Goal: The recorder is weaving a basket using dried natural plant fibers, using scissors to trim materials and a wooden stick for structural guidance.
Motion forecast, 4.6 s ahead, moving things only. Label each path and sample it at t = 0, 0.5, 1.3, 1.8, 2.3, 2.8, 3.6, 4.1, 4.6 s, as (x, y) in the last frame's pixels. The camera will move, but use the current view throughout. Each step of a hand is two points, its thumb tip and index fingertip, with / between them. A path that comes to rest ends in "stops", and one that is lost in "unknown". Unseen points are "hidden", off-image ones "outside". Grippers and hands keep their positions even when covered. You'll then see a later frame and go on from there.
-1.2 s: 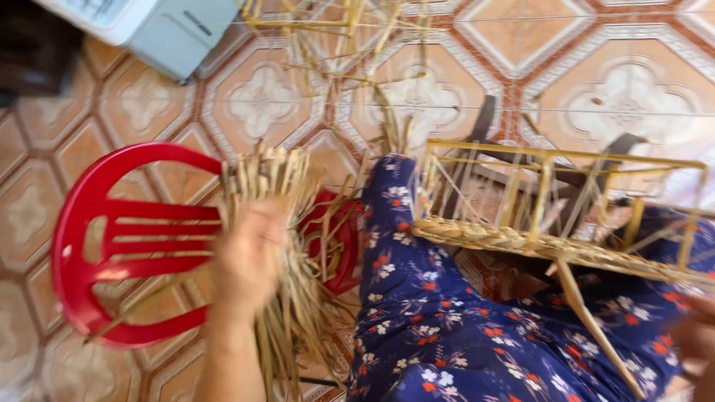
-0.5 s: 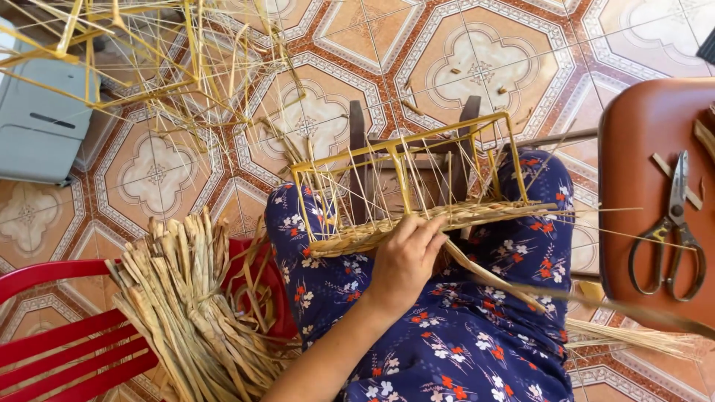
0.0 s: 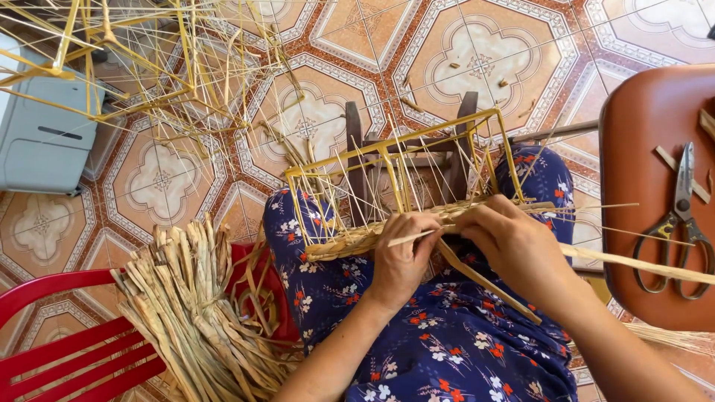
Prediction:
long dried fiber strip: (570, 251) (557, 239) (593, 280) (497, 277) (481, 283) (488, 291) (507, 303) (512, 309) (607, 267)
left hand: (443, 230)/(435, 226) (445, 247)/(441, 243) (451, 220)/(447, 218) (446, 223)/(444, 221) (444, 220)/(443, 218) (443, 215)/(442, 214) (453, 214)/(449, 216) (466, 213)/(465, 209) (484, 232)/(480, 220)
right hand: (466, 232)/(464, 223) (448, 228)/(457, 221) (476, 256)/(471, 235) (484, 245)/(485, 228) (471, 277)/(455, 257) (472, 347)/(461, 317) (478, 221)/(490, 209) (501, 236)/(500, 225) (501, 230)/(496, 211)

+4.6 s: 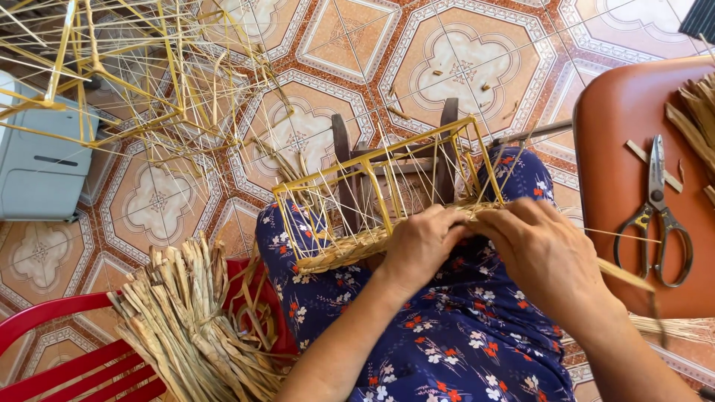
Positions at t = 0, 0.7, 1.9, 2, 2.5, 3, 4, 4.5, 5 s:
long dried fiber strip: (592, 262) (591, 257) (608, 205) (607, 204) (609, 204) (614, 201) (551, 293) (521, 285) (512, 267)
left hand: (473, 235)/(469, 224) (456, 226)/(457, 211) (465, 225)/(459, 196) (466, 225)/(458, 209) (466, 207)/(464, 202) (476, 221)/(471, 216) (474, 221)/(472, 210) (481, 219)/(480, 217) (491, 229)/(480, 216)
right hand: (488, 232)/(483, 214) (500, 190)/(501, 186) (489, 211)/(496, 207) (489, 208)/(496, 206) (492, 266)/(485, 260) (518, 211)/(511, 196) (538, 239)/(522, 223) (498, 219)/(502, 194) (501, 212)/(511, 210)

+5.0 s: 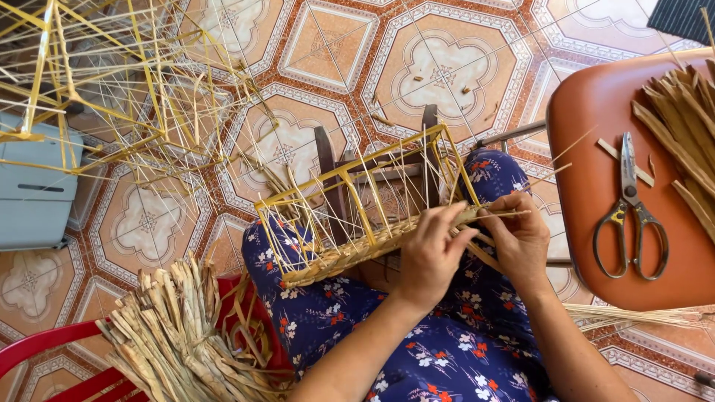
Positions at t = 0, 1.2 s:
long dried fiber strip: (497, 266) (491, 281)
left hand: (472, 230)/(461, 218) (462, 241)/(461, 238)
right hand: (484, 212)/(493, 209) (450, 176)/(457, 165)

